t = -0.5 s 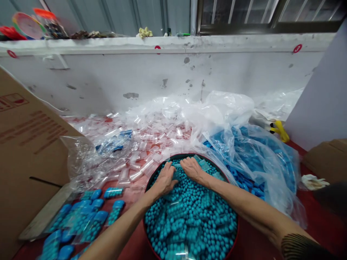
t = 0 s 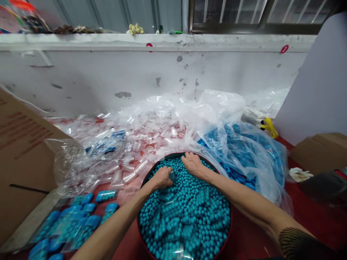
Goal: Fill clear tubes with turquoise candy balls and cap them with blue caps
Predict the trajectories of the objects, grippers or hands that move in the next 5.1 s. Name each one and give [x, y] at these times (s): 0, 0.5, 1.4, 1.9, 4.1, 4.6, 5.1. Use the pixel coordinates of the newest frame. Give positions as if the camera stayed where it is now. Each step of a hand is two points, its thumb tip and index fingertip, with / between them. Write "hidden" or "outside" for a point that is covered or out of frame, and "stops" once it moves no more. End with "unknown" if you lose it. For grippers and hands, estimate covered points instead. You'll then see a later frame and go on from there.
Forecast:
clear plastic tube: [180, 165] [172, 169] [175, 169] [176, 177] [176, 173] [179, 173] [164, 178]
left hand: [172, 182]/[172, 177] [176, 176]/[175, 166] [177, 177]/[174, 166] [177, 186]/[178, 173] unknown
right hand: [185, 162]/[182, 163] [177, 163]/[174, 163] [182, 162]/[180, 160] [180, 173]/[177, 174] [175, 165]/[175, 166] [179, 165]/[177, 165] [180, 195]/[175, 187]

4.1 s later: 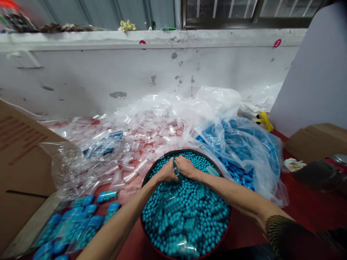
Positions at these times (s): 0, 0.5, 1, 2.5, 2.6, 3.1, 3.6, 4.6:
clear plastic tube: [176, 170] [179, 169] [166, 175] [169, 172] stops
right hand: [175, 162]/[175, 164] [179, 163]/[177, 162] [181, 191]/[176, 184] [184, 152]/[181, 155] [184, 153]/[180, 156] [185, 152]/[178, 156] [169, 161]/[166, 160] unknown

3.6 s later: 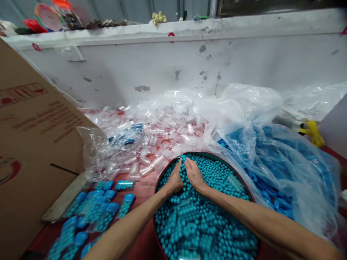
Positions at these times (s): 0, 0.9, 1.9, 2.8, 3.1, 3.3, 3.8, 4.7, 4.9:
left hand: [191, 181]/[186, 158] [194, 184]/[182, 157] [193, 189]/[182, 158] [183, 168]/[183, 164] [182, 171]/[185, 168] [183, 169]/[186, 169] [187, 174]/[190, 172] [193, 182]/[195, 183] [192, 181]/[194, 183]

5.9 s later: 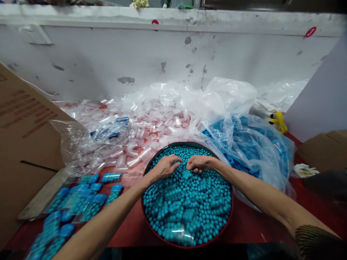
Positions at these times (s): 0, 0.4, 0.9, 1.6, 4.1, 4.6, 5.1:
clear plastic bag of blue caps: [248, 152] [248, 152] [248, 152] [248, 152] [245, 145] [249, 154] [249, 154]
left hand: [180, 164]/[183, 163] [188, 175]/[187, 179] stops

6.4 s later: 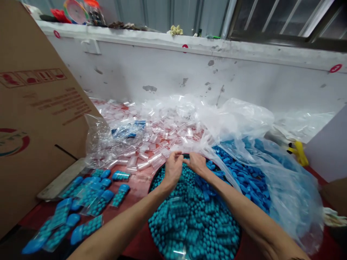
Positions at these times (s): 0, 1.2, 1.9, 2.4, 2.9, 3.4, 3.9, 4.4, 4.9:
clear tube of turquoise candy: hidden hidden hidden hidden [188, 171] [188, 178] [188, 182] [184, 180] [187, 185]
left hand: [181, 156]/[182, 153] [181, 172]/[183, 173] [184, 177]/[188, 173] [180, 175]/[182, 175] [188, 174]/[190, 166] [191, 170]/[187, 172] [192, 176]/[187, 175] [188, 173]/[185, 175] [188, 181]/[186, 176]

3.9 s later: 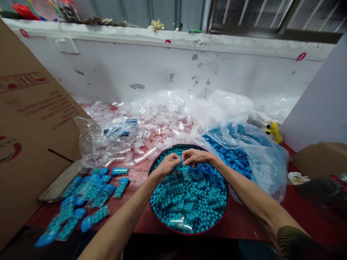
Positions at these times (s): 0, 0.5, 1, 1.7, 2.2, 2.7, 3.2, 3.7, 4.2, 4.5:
clear tube of turquoise candy: [181, 165] [177, 165] [180, 168] [180, 168] [180, 170] [180, 172] [181, 175] [178, 176] [178, 179] [179, 181]
left hand: [184, 159]/[180, 161] [180, 158]/[178, 161] [180, 164]/[179, 162] [182, 169]/[183, 161] [182, 171]/[181, 157] [184, 176]/[183, 158] [186, 180]/[185, 162] [181, 175]/[179, 164] [183, 175]/[180, 164] [183, 177]/[180, 166]
right hand: [185, 166]/[185, 163] [190, 161]/[186, 159] [190, 166]/[189, 165] [185, 161]/[180, 157] [185, 166]/[180, 162] [186, 167]/[181, 163] [188, 173]/[187, 178] [188, 172]/[182, 166] [181, 195]/[177, 165] [179, 194]/[176, 167]

